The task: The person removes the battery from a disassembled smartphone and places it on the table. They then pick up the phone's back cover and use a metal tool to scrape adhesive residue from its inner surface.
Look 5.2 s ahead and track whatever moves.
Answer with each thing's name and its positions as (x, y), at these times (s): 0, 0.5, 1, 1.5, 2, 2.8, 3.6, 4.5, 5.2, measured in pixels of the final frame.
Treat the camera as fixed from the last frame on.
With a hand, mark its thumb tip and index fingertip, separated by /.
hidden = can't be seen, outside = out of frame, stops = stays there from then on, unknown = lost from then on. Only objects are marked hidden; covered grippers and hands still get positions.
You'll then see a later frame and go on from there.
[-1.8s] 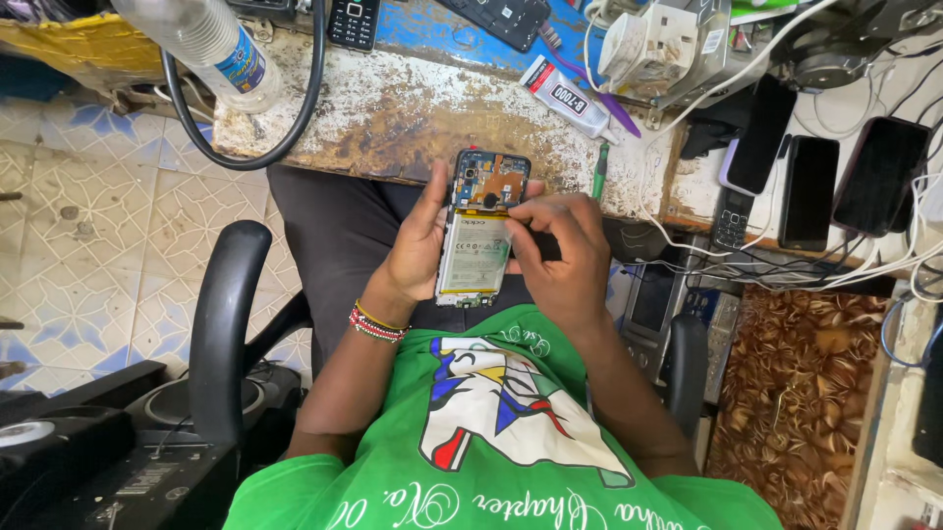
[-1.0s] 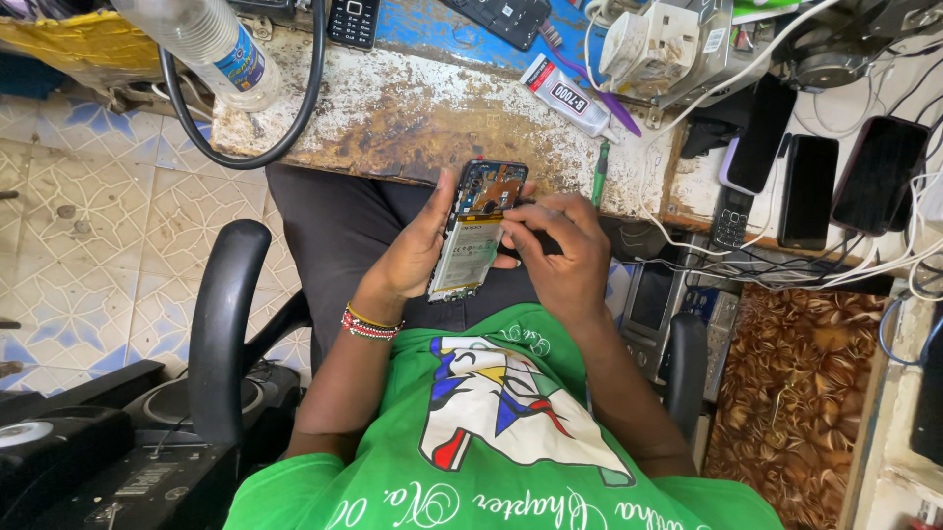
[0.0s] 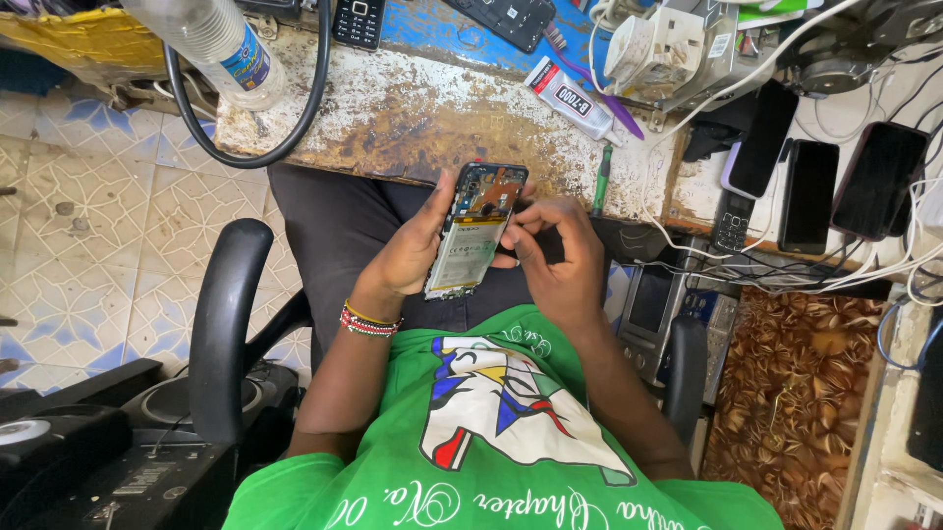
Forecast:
smartphone chassis: (474, 230) (474, 221) (466, 216) (464, 215) (451, 186) (434, 200) (466, 224) (455, 236) (456, 241)
white and yellow phone battery: (467, 255) (469, 247) (466, 241) (466, 238) (469, 231) (526, 164) (524, 154) stops
left hand: (453, 192)/(518, 189) (444, 178)/(514, 193) (420, 164)/(509, 184) (414, 160)/(507, 183) (403, 155)/(497, 170) (379, 146)/(487, 164) (426, 186)/(447, 169) (457, 184)/(490, 181) (462, 185)/(502, 195)
right hand: (514, 231)/(523, 221) (491, 248)/(503, 255) (504, 240)/(500, 257) (510, 236)/(500, 264) (506, 231)/(500, 255) (542, 165)/(549, 141) (458, 206)/(454, 195) (463, 216)/(467, 209) (464, 215)/(465, 210)

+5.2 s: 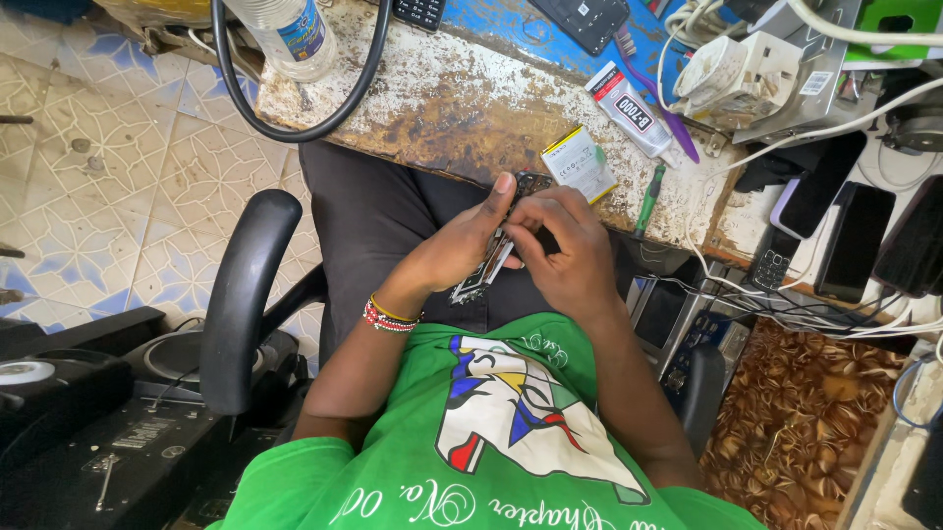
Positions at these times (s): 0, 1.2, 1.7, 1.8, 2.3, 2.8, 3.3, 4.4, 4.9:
smartphone chassis: (495, 247) (496, 218) (489, 208) (488, 205) (495, 240) (468, 205) (417, 183) (474, 186) (499, 242)
phone display panel: hidden hidden hidden hidden hidden hidden hidden (476, 186) (502, 241)
bubble wrap sleeve: hidden hidden hidden hidden hidden outside (477, 93) stops
left hand: (513, 192)/(547, 204) (475, 157)/(550, 188) (475, 143)/(548, 188) (485, 140)/(536, 190) (518, 168)/(551, 199) (453, 138)/(527, 183) (372, 114)/(469, 144) (416, 141)/(525, 138) (468, 179)/(573, 243)
right hand: (511, 226)/(514, 221) (538, 492)/(554, 470) unknown

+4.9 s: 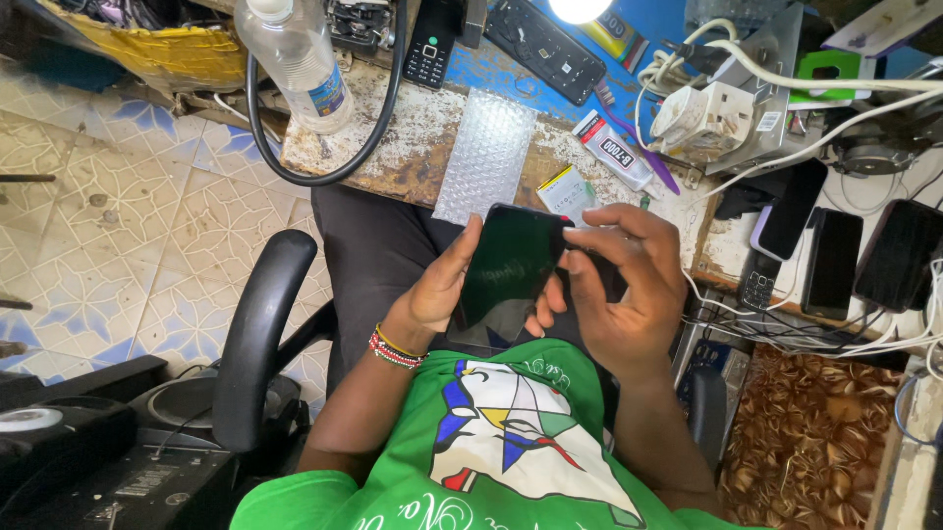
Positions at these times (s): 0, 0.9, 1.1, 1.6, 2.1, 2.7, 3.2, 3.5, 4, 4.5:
smartphone chassis: (505, 274) (504, 284) (503, 285) (502, 269) (500, 263) (497, 261) (474, 228) (469, 194) (462, 197) (442, 195)
phone display panel: (508, 272) (511, 282) (509, 282) (508, 268) (505, 261) (505, 262) (491, 236) (490, 207) (491, 209) (519, 220)
left hand: (477, 219)/(571, 272) (482, 258)/(521, 279) (475, 261)/(510, 280) (510, 234)/(553, 266) (506, 220)/(555, 253) (503, 215)/(556, 246) (476, 206)/(516, 222) (476, 221)/(492, 181) (460, 220)/(479, 169) (449, 219)/(460, 156)
right hand: (577, 256)/(577, 236) (551, 257)/(564, 246) (554, 253)/(563, 245) (536, 237)/(550, 215) (533, 230)/(548, 206) (532, 236)/(549, 213) (553, 236)/(565, 215) (457, 306)/(479, 240) (462, 298)/(488, 231) (479, 303)/(504, 233)

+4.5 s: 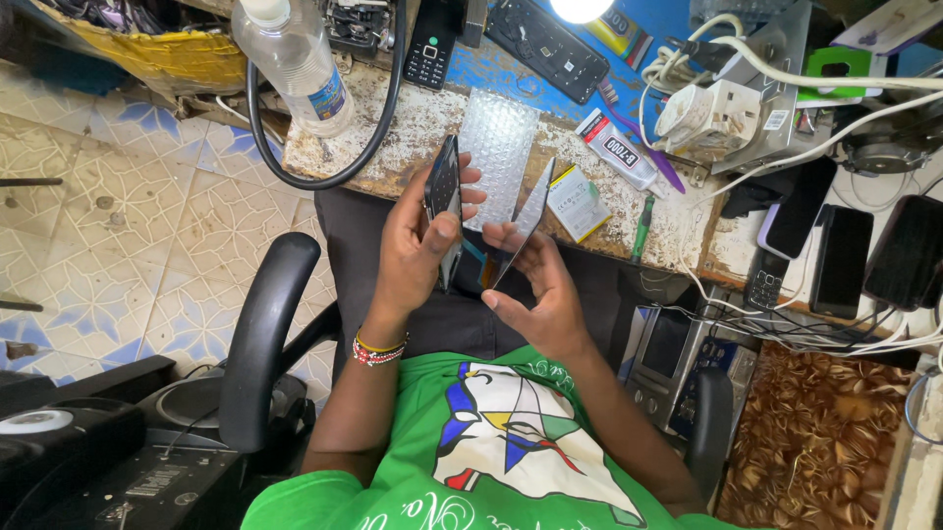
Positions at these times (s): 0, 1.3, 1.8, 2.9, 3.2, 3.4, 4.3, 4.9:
smartphone chassis: (445, 203) (378, 201) (404, 211) (422, 222) (424, 222) (422, 220) (448, 256) (435, 251)
phone display panel: (523, 225) (553, 209) (516, 172) (499, 168) stops
left hand: (452, 228)/(463, 162) (323, 164)/(413, 156) (361, 165)/(437, 174) (395, 172)/(460, 191) (395, 172)/(462, 191) (382, 173)/(466, 187) (400, 199)/(490, 197) (383, 188)/(476, 184)
right hand: (484, 309)/(509, 238) (570, 277)/(523, 225) (561, 204)/(503, 201) (485, 247)/(542, 183) (491, 242)/(538, 181) (506, 248)/(525, 215) (549, 274)/(535, 266) outside

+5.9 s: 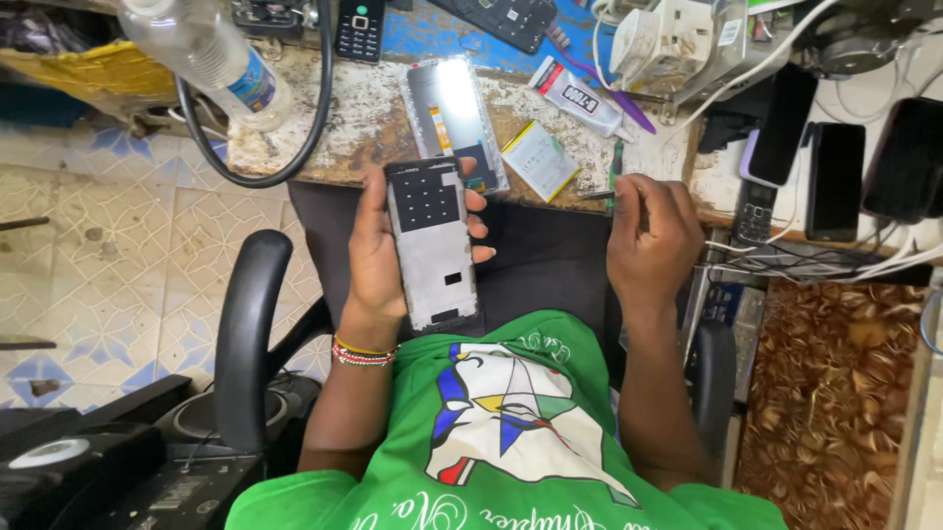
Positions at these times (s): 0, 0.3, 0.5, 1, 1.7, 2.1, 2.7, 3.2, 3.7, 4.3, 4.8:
smartphone chassis: (432, 243) (442, 260) (484, 292) (503, 335) (502, 339) (488, 333) (503, 327) (500, 329) (490, 328) (486, 319) (473, 311)
metal tweezers: (607, 196) (618, 220) (606, 292) (552, 333) (555, 337) (545, 332) (545, 312) (537, 309) (530, 304) (533, 280) (532, 277)
left hand: (373, 180)/(473, 172) (384, 195)/(488, 191) (444, 215)/(542, 224) (485, 328)/(458, 269) (481, 333)/(450, 275) (448, 277)/(538, 286) (478, 317)/(452, 263) (482, 322)/(457, 266) (456, 259)/(512, 256) (460, 242)/(503, 260) (453, 229)/(505, 250)
right hand: (629, 187)/(621, 186) (592, 216)/(585, 206) (578, 292)/(583, 253) (530, 329)/(522, 308) (534, 331)/(529, 315) (513, 333)/(515, 319) (522, 305)/(515, 289) (513, 302)/(504, 288) (483, 325)/(482, 295) (501, 265)/(489, 266) (497, 284)/(494, 280)

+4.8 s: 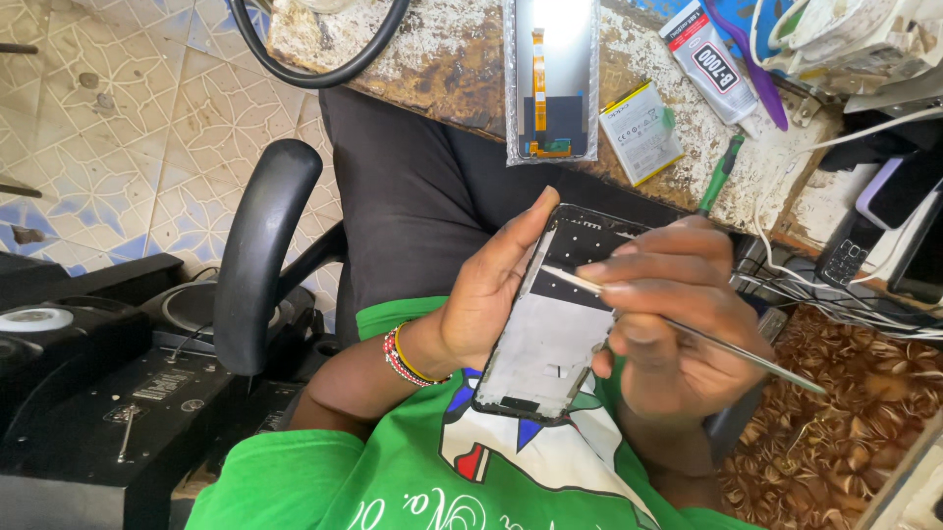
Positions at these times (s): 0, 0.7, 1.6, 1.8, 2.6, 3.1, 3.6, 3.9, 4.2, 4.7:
smartphone chassis: (553, 317) (565, 339) (562, 339) (561, 331) (552, 348) (562, 351) (566, 307) (554, 324) (558, 329) (566, 336)
metal tweezers: (682, 328) (731, 391) (752, 389) (772, 386) (826, 396) (752, 413) (729, 391) (718, 367) (706, 369) (684, 359)
left hand: (549, 208)/(615, 257) (533, 246)/(597, 334) (535, 241)/(610, 310) (520, 237)/(586, 292) (524, 244)/(563, 317) (535, 268)/(664, 307) (533, 223)/(660, 245) (528, 242)/(575, 273) (528, 291)/(541, 231) (542, 296)/(580, 249)
right hand: (638, 327)/(614, 307) (693, 362)/(714, 359) (690, 384)/(712, 358) (730, 389)/(729, 349) (826, 397)/(783, 345) (734, 435)/(711, 383) (707, 392)/(705, 359) (691, 353)/(682, 330) (680, 351)/(677, 331) (644, 355)/(649, 329)

